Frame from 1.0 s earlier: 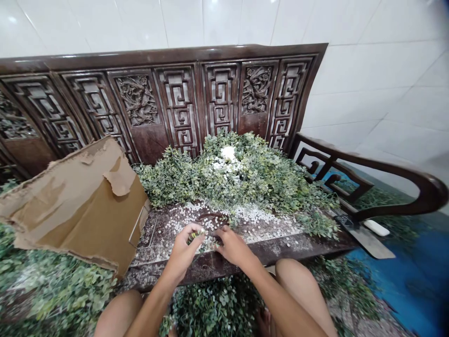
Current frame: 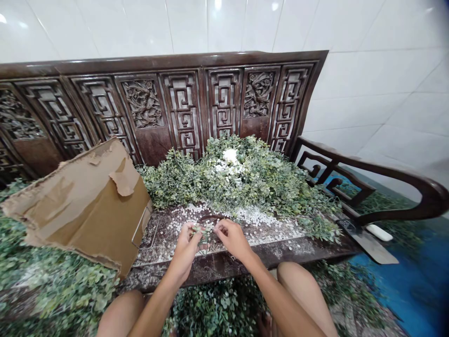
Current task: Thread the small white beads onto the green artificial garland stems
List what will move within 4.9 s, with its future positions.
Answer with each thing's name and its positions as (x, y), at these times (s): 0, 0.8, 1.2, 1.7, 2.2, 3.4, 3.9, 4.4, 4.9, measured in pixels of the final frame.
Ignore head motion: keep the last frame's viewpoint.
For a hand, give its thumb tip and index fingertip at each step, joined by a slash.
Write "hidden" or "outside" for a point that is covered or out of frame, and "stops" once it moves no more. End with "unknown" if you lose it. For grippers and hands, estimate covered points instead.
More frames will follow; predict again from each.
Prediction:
small green artificial leaf sprig: (201, 232) (207, 244) (206, 246) (206, 247) (206, 247) (205, 242) (210, 241) (193, 233) (196, 234)
left hand: (203, 228)/(199, 227) (211, 234)/(212, 240) (209, 234)/(209, 242) (208, 235)/(208, 242) (208, 235)/(207, 242) (208, 232)/(207, 238) (209, 232)/(210, 234) (202, 226)/(198, 226) (206, 229)/(206, 231)
right hand: (217, 229)/(215, 233) (214, 230)/(208, 232) (213, 233)/(206, 232) (213, 234)/(206, 233) (212, 234)/(206, 233) (210, 234)/(204, 231) (216, 229)/(208, 226) (212, 245)/(207, 247) (212, 232)/(209, 232)

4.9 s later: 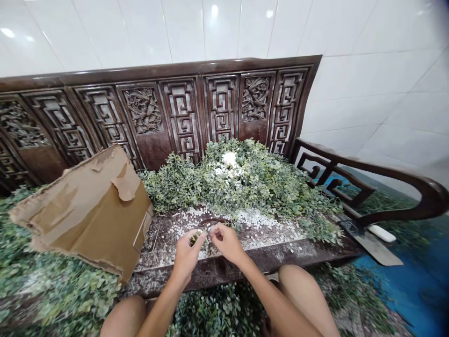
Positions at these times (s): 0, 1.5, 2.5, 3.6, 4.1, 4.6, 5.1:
small green artificial leaf sprig: (196, 238) (197, 239) (198, 239) (199, 241) (198, 240) (205, 262) (217, 272)
left hand: (206, 233)/(206, 235) (205, 234)/(206, 238) (206, 236)/(207, 239) (206, 236)/(207, 238) (206, 234)/(207, 238) (217, 256)/(217, 265) (204, 270)/(208, 268)
right hand: (212, 235)/(210, 236) (210, 234)/(207, 236) (211, 234)/(208, 237) (211, 236)/(206, 234) (212, 236)/(204, 234) (219, 265)/(212, 260) (227, 270)/(227, 266)

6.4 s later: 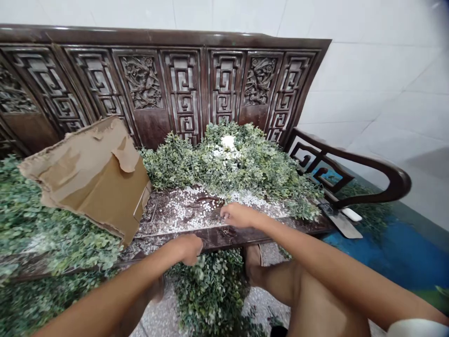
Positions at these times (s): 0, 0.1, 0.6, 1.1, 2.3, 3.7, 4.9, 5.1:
small green artificial leaf sprig: (227, 212) (229, 207) (226, 205) (205, 206) (199, 202) (205, 199) (201, 208) (201, 208)
left hand: (194, 261)/(198, 259) (194, 256)/(199, 254) (197, 225)/(197, 228) (203, 202)/(206, 204) (196, 202)/(201, 197) (203, 193)/(207, 191) (207, 197)/(205, 196) (206, 195)/(206, 195)
right hand: (227, 222)/(222, 219) (231, 213)/(226, 205) (228, 206)/(225, 202) (208, 207)/(207, 208) (217, 218)/(212, 219) (213, 189)/(209, 192) (206, 192)/(203, 194) (207, 191)/(204, 194)

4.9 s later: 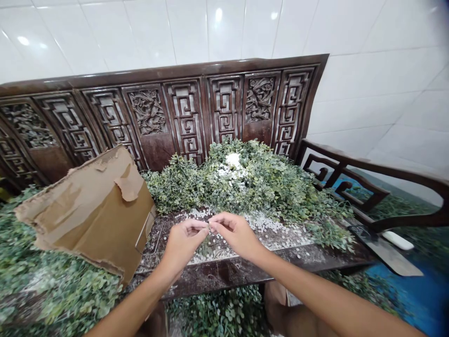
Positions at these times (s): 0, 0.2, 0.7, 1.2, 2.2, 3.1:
small green artificial leaf sprig: (206, 243) (205, 244) (204, 246) (204, 246) (205, 247) (202, 269)
left hand: (211, 229)/(210, 227) (210, 228)/(211, 226) (209, 228)/(209, 229) (210, 228)/(209, 229) (209, 230)/(210, 231) (207, 246)/(202, 244)
right hand: (210, 224)/(207, 225) (210, 223)/(209, 225) (210, 225)/(208, 227) (210, 226)/(206, 227) (210, 229)/(206, 233) (224, 267)/(217, 267)

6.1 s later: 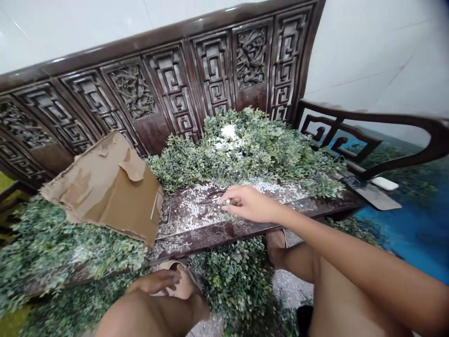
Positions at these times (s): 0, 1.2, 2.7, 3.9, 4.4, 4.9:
small green artificial leaf sprig: (226, 208) (216, 232) (220, 208) (221, 203) (223, 206) (223, 210)
small white bead: hidden hidden hidden (226, 190) (224, 196) (223, 199)
left hand: (178, 274)/(176, 273) (214, 214)/(214, 211) (218, 190)/(210, 188) (221, 197)/(224, 204) (223, 199)/(224, 207) (222, 202)/(224, 210)
right hand: (225, 207)/(219, 206) (242, 212)/(237, 208) (227, 199)/(231, 204) (230, 192)/(225, 195) (228, 198)/(223, 198) (227, 202)/(222, 202)

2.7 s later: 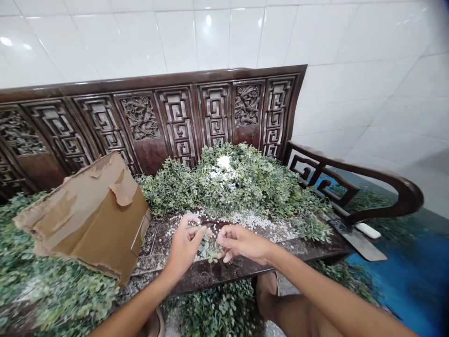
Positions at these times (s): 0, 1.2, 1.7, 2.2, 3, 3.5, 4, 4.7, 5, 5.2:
small green artificial leaf sprig: (208, 247) (209, 241) (210, 246) (210, 250) (211, 251) (212, 254) (197, 247) stops
small white bead: hidden (215, 228) (213, 235) (212, 238) hidden hidden hidden hidden hidden hidden
small white bead: hidden hidden hidden hidden hidden hidden hidden (213, 239) (206, 235) (203, 234)
left hand: (207, 227)/(200, 223) (209, 235)/(212, 242) (211, 238)/(212, 246) (210, 241)/(211, 250) (212, 240)/(212, 254) (211, 241)/(214, 256) (200, 232)/(203, 239) (210, 240)/(210, 252) (208, 240)/(210, 250) (207, 239)/(212, 246)
right hand: (216, 240)/(220, 243) (220, 231)/(214, 233) (216, 238)/(211, 237) (216, 242)/(211, 241) (215, 241)/(210, 243) (213, 243)/(209, 245) (227, 253)/(226, 247) (217, 241)/(214, 243) (208, 236)/(206, 238) (207, 236)/(202, 237)

